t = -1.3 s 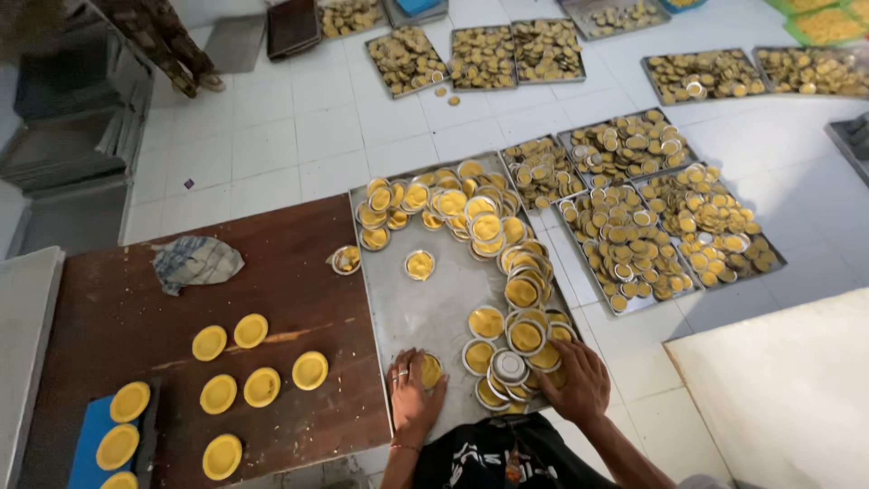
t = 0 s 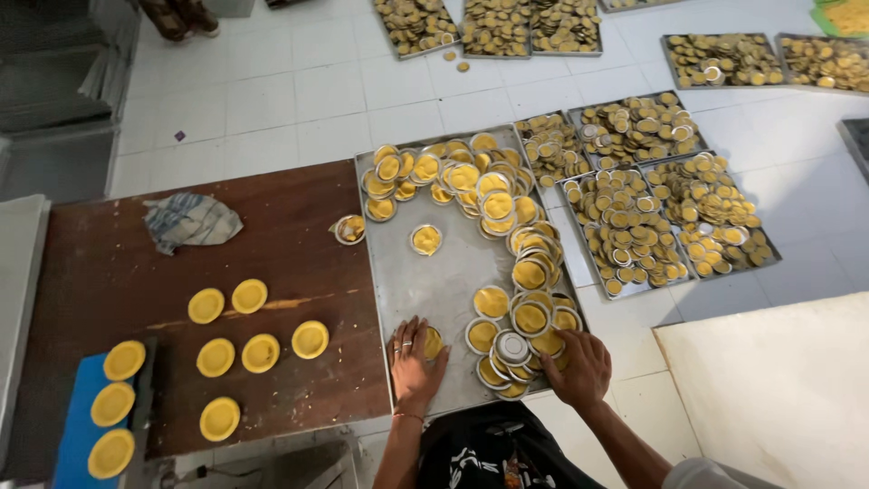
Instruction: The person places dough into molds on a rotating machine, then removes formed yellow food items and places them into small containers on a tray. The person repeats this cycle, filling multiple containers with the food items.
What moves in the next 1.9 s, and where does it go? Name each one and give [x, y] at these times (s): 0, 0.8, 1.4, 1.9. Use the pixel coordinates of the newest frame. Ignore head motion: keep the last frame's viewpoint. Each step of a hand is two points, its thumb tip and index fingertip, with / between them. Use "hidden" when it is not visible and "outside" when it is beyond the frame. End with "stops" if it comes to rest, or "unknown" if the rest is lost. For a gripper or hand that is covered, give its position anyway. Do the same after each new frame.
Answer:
small metal tin with yellow pastry: [428, 342] [428, 382] [429, 375] [415, 389]
left hand: [447, 348]/[426, 321] [437, 376]/[426, 361] [447, 375]/[417, 347] [388, 385]/[341, 400]
right hand: [541, 353]/[557, 333] [524, 336]/[547, 318] [520, 330]/[543, 312] [513, 336]/[535, 317]

